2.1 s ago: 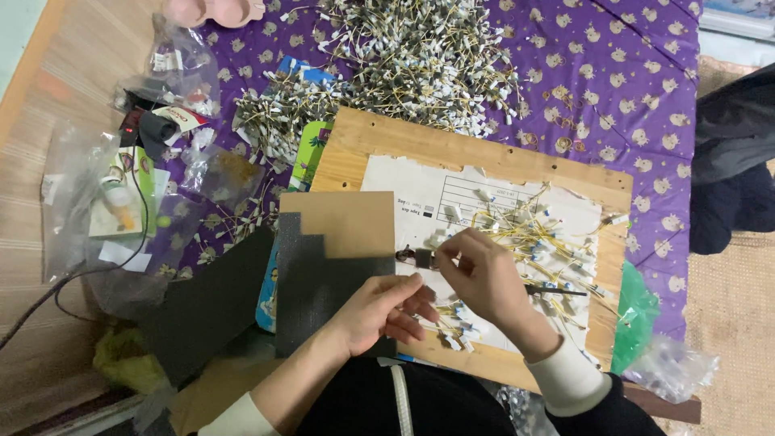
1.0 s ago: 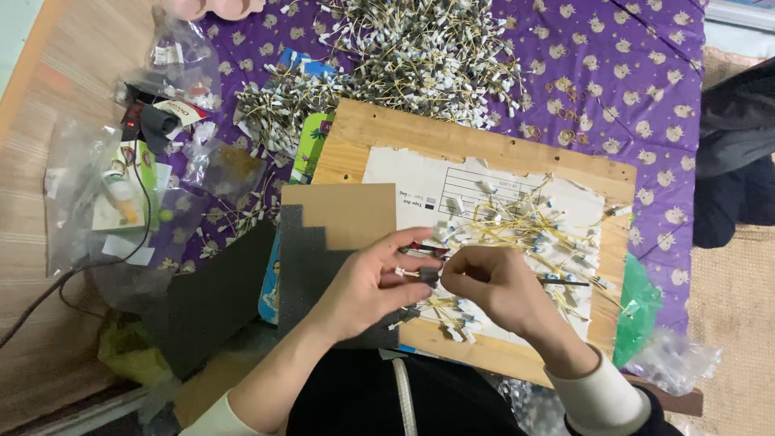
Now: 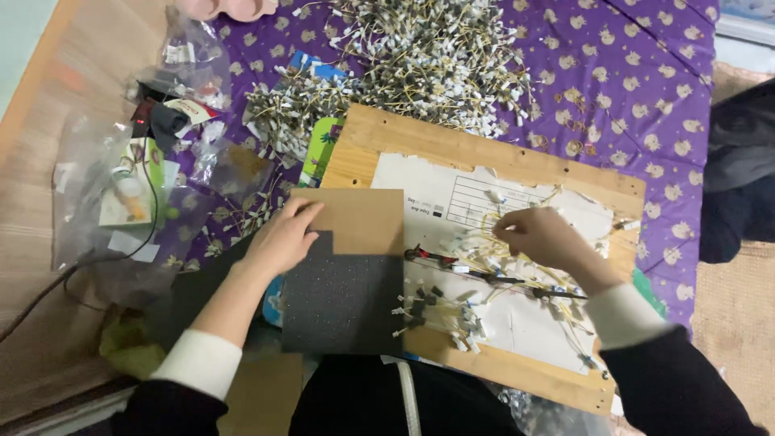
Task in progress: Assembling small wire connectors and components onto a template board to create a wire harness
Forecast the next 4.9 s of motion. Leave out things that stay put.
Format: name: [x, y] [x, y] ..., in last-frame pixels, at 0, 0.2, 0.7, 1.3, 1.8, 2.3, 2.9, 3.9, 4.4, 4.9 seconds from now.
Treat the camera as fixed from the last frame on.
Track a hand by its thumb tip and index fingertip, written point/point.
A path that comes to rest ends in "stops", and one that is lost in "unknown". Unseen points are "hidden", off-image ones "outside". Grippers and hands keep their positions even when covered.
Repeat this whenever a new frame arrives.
yellow wire with white connectors: [494, 235] [509, 228] [436, 247] [435, 251] [436, 253] [439, 251] [437, 262] hidden hidden hidden
small gray foam strip: [305, 221] [304, 222] [300, 226] [426, 268] [431, 262] [435, 241] [439, 265] hidden hidden hidden
left hand: [316, 237]/[321, 208] [307, 232]/[314, 210] [314, 231]/[298, 226] [423, 276]/[421, 272] [434, 261]/[426, 264] [421, 237]/[439, 254] [420, 244]/[434, 233] [399, 280]/[410, 270] [303, 236]/[299, 214] [302, 233]/[276, 224]
right hand: [495, 236]/[492, 234] [525, 226]/[518, 221] [446, 249]/[440, 241] [445, 261]/[438, 250] [447, 264]/[438, 252] [451, 255]/[451, 255] [461, 272]/[452, 275] [518, 224]/[521, 220] [535, 243]/[542, 242] [540, 242]/[544, 243]

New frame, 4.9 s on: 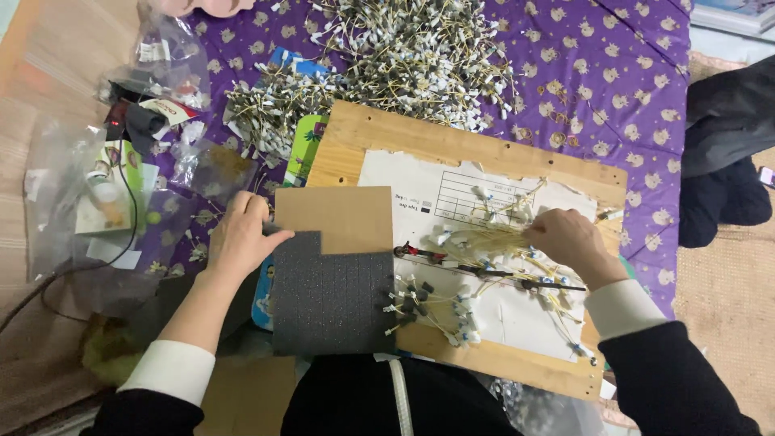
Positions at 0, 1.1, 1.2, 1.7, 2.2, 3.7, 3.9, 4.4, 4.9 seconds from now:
yellow wire with white connectors: [518, 239] [415, 247] [416, 247] [422, 250] [424, 250] [422, 271] [428, 280] hidden hidden
small gray foam strip: [270, 226] [344, 210] [347, 215] [417, 263] [418, 259] [425, 274] [430, 282] hidden hidden
left hand: [288, 234]/[261, 226] [347, 220]/[338, 207] [349, 224]/[342, 213] [418, 268]/[413, 268] [425, 255]/[414, 264] [430, 296]/[429, 241] [429, 287]/[437, 260] [380, 262]/[383, 253] [316, 262]/[320, 238]
right hand: [527, 235]/[531, 235] [423, 255]/[422, 247] [420, 253]/[420, 251] [433, 258]/[428, 252] [442, 258]/[436, 252] [446, 279]/[438, 279] [439, 291]/[435, 290] [492, 225]/[481, 213] [519, 186]/[521, 177]

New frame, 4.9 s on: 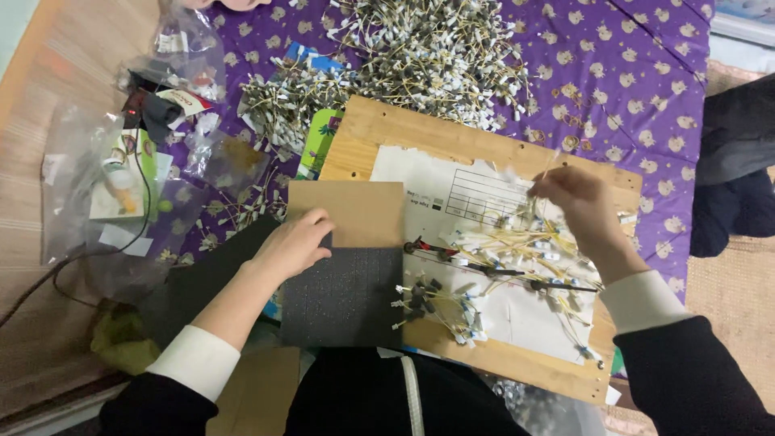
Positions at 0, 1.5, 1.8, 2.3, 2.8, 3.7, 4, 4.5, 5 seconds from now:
yellow wire with white connectors: [533, 201] [434, 248] [435, 249] [446, 256] [438, 264] [451, 306] [444, 300] hidden hidden
small gray foam strip: [326, 239] [431, 257] [430, 255] [443, 254] [441, 263] hidden hidden hidden hidden
yellow wire with white connectors: hidden hidden hidden hidden hidden hidden hidden [443, 228] [427, 243]
left hand: [327, 254]/[332, 231] [433, 261]/[431, 262] [437, 253]/[426, 259] [418, 225]/[445, 248] [428, 251]/[436, 235] [449, 317]/[466, 290] [446, 298]/[449, 290] [308, 249]/[313, 226] [313, 252]/[297, 248]
right hand: [533, 186]/[535, 178] [446, 256]/[445, 250] [452, 258]/[448, 251] [458, 263]/[456, 266] [461, 275]/[454, 277] [450, 308]/[461, 329] [475, 225]/[468, 228] [460, 224]/[454, 223] [446, 251]/[434, 243]

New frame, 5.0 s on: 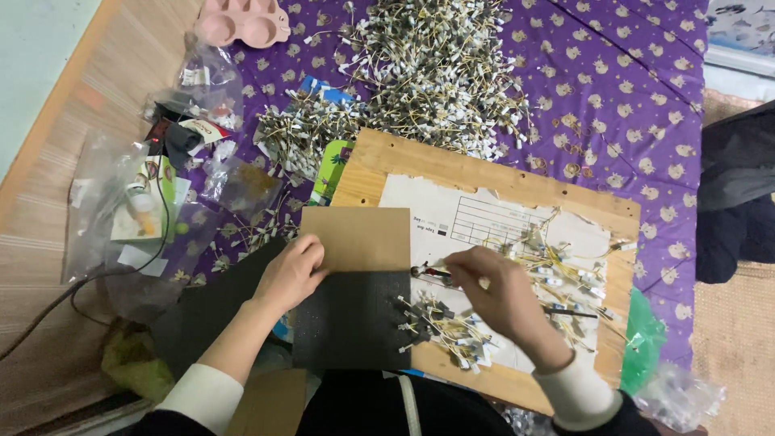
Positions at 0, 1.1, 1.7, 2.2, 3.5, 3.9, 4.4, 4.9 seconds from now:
yellow wire with white connectors: [436, 265] [441, 271] [447, 270] [446, 283] [447, 313] hidden hidden hidden
small gray foam strip: [317, 262] [439, 280] [447, 269] [450, 282] [450, 311] hidden hidden hidden
yellow wire with white connectors: hidden hidden hidden hidden [546, 227] [536, 229] [435, 259] [473, 279]
small gray foam strip: hidden [318, 255] [318, 255] [318, 255] [318, 255] [313, 259] [308, 262] [333, 233]
left hand: [326, 273]/[312, 269] [433, 286]/[428, 286] [434, 276]/[455, 294] [442, 264]/[446, 275] [449, 313]/[464, 301] [319, 274]/[324, 243] [320, 274]/[303, 272] [338, 247]/[321, 238]
right hand: [454, 273]/[443, 265] [451, 280]/[446, 271] [457, 269]/[455, 267] [460, 282]/[457, 288] [548, 229]/[547, 227] [543, 236]/[542, 231] [448, 263]/[442, 257] [495, 253]/[464, 247]

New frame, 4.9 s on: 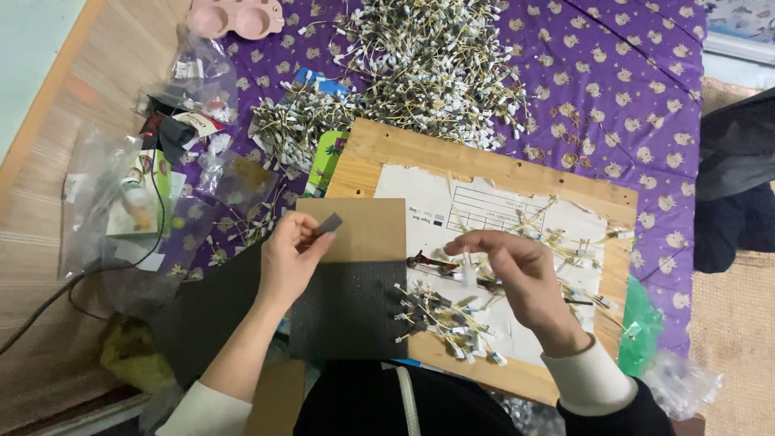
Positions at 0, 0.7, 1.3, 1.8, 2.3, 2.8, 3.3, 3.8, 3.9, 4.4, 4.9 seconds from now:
yellow wire with white connectors: [467, 269] [445, 277] [441, 303] [429, 261] [436, 263] [438, 262] [440, 265] [435, 271] [431, 275] [439, 290] [439, 296]
small gray foam strip: [328, 225] [347, 237] [351, 246] [359, 252] [432, 275] [431, 269] [437, 257] [438, 273] [438, 274] [445, 291] [449, 296]
left hand: [334, 239]/[316, 231] [350, 246]/[345, 236] [347, 254]/[346, 247] [357, 259]/[352, 252] [432, 280]/[429, 279] [436, 264]/[430, 272] [423, 251]/[442, 268] [440, 286]/[437, 245] [431, 286]/[433, 242] [439, 288]/[436, 243] [452, 311]/[464, 261]
right hand: [489, 242]/[458, 238] [460, 284]/[447, 272] [456, 313]/[445, 309] [435, 264]/[432, 265] [442, 272]/[435, 255] [446, 271]/[440, 256] [452, 266]/[451, 265] [451, 281]/[451, 277] [454, 284]/[451, 281] [453, 299]/[455, 296] [458, 296]/[456, 303]

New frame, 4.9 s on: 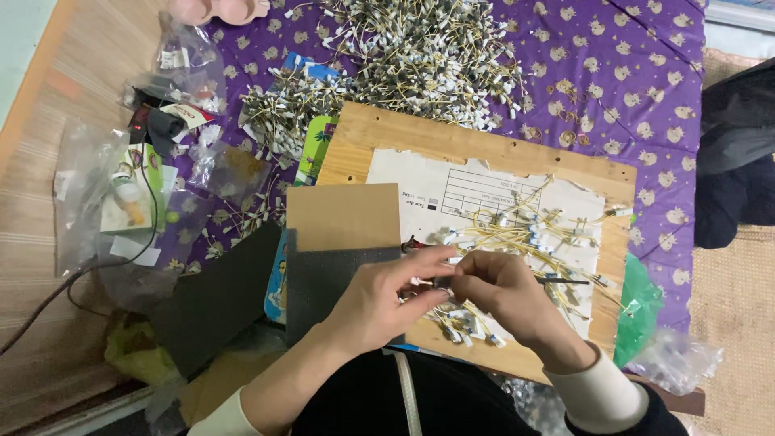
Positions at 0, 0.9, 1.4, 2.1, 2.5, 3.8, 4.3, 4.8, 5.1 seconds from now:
yellow wire with white connectors: hidden [529, 214] [420, 247] [429, 246] [431, 246] [426, 253] [429, 266] [434, 286] hidden
small gray foam strip: [291, 240] [286, 245] [283, 247] [419, 262] [426, 251] [425, 255] [429, 267] [433, 284] hidden
left hand: [447, 298]/[458, 246] [290, 256]/[293, 227] [298, 256]/[281, 253] [417, 272]/[414, 264] [428, 260]/[425, 260] [423, 263]/[420, 234] [437, 283]/[431, 237] [423, 292]/[434, 280] [312, 263]/[313, 235]
right hand: [454, 282]/[452, 289] [530, 196]/[533, 190] [428, 249]/[425, 245] [440, 253]/[434, 244] [442, 250]/[438, 244] [446, 261]/[443, 263] [449, 275]/[442, 277] [543, 190]/[555, 209] [527, 200]/[556, 200]

